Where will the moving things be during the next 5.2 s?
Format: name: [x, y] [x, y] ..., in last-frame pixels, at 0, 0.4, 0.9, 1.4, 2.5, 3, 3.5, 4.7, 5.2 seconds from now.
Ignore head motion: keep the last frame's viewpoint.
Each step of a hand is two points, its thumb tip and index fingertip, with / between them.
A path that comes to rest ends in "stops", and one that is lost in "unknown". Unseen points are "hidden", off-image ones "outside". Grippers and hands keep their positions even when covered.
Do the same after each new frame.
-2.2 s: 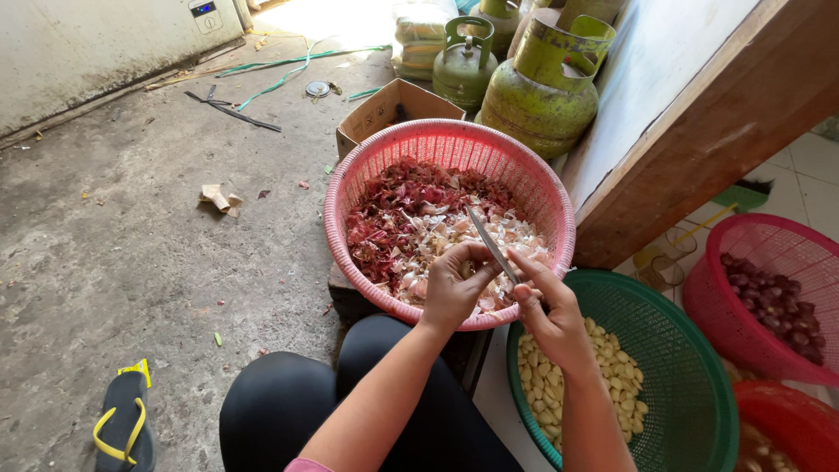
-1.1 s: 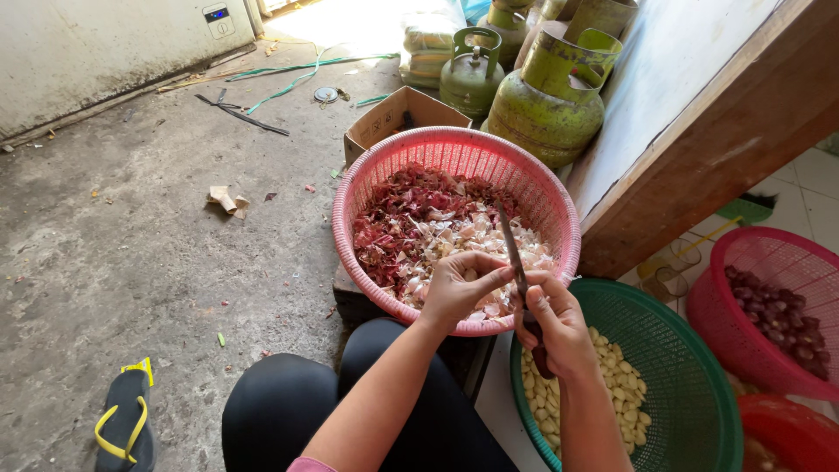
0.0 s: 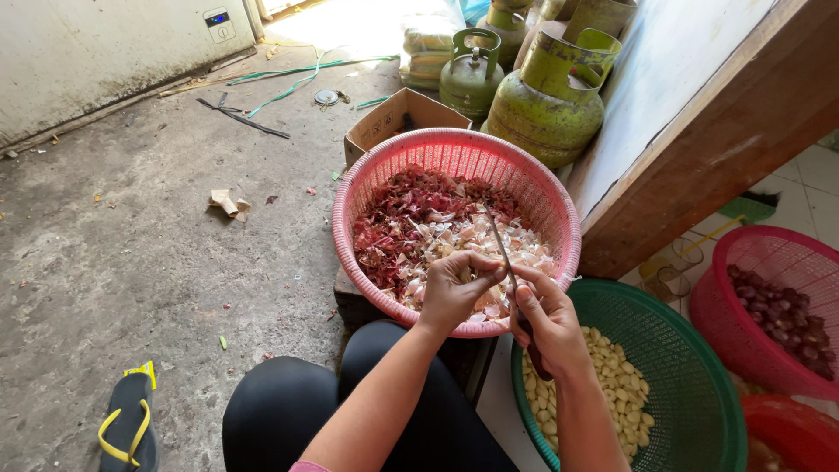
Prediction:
kitchen knife with dark handle: [515, 291] [522, 285] [529, 284] [524, 288] [547, 278] [579, 305] [555, 295] [567, 290] [535, 299]
garlic cloves: [503, 269] [508, 272] [510, 266] [507, 269] [513, 285] [514, 288] [514, 288] [467, 249] [474, 264]
left hand: [502, 273]/[498, 268] [508, 280]/[508, 260] [502, 271]/[508, 260] [503, 272]/[504, 266] [508, 285]/[505, 287] [516, 295]/[523, 271] [523, 297]/[517, 279] [470, 252]/[470, 240] [471, 261]/[474, 249]
right hand: [522, 289]/[508, 267] [536, 289]/[517, 268] [543, 288]/[521, 268] [536, 288]/[516, 268] [514, 286]/[515, 280] [546, 315]/[549, 297] [521, 297]/[522, 288] [547, 295]/[535, 282] [499, 295]/[509, 267]

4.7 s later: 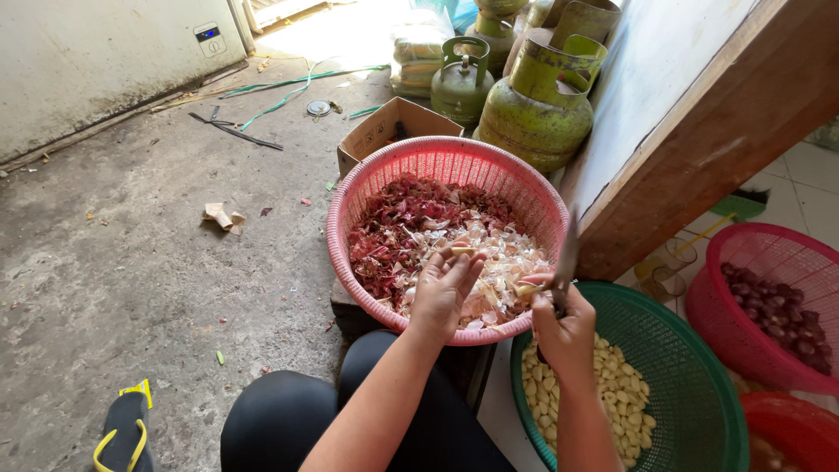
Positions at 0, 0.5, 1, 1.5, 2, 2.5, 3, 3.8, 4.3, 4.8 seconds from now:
kitchen knife with dark handle: [560, 288] [528, 298] [563, 278] [516, 286] [513, 297] [521, 289] [548, 265] [501, 280] [520, 283] [545, 276]
garlic cloves: [461, 252] [468, 267] [475, 263] [486, 269] [482, 279] [503, 272] [501, 278] [483, 267] [493, 266] [480, 255]
left hand: [464, 255]/[463, 243] [465, 264]/[468, 252] [474, 262]/[480, 254] [489, 273]/[493, 268] [491, 277]/[497, 275] [498, 277]/[506, 270] [503, 290]/[511, 269] [493, 271]/[490, 258] [494, 276]/[492, 260] [474, 258]/[484, 248]
right hand: [540, 294]/[528, 282] [494, 295]/[502, 268] [570, 273]/[547, 252] [524, 301]/[530, 262] [508, 307]/[507, 265] [525, 293]/[516, 279] [553, 271]/[544, 263] [504, 293]/[496, 264] [529, 290]/[509, 270] [554, 282]/[531, 273]

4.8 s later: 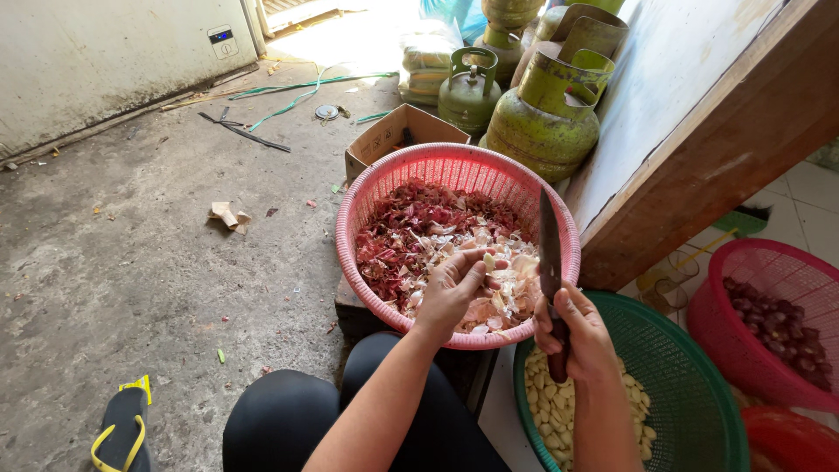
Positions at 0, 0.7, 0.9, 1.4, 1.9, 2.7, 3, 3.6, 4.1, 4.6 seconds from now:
kitchen knife with dark handle: [552, 285] [524, 286] [540, 284] [591, 310] [582, 331] [553, 311] [548, 317] [553, 305] [541, 313] [511, 311]
garlic cloves: [488, 262] [499, 273] [495, 273] [545, 312] [524, 312] [522, 308] [517, 313] [487, 283] [504, 288] [493, 286]
left hand: [482, 265]/[492, 255] [493, 275]/[499, 269] [487, 270]/[497, 270] [514, 309]/[537, 305] [523, 319]/[529, 287] [516, 307]/[513, 300] [511, 301]/[514, 306] [491, 284]/[489, 272] [497, 291]/[501, 283] [491, 288]/[493, 274]
right hand: [561, 291]/[538, 281] [527, 287]/[513, 266] [535, 284]/[527, 266] [557, 315]/[557, 315] [547, 338]/[552, 324] [520, 318]/[523, 309] [515, 323]/[520, 318] [520, 310]/[522, 305] [522, 316]/[526, 280] [511, 322]/[511, 284]

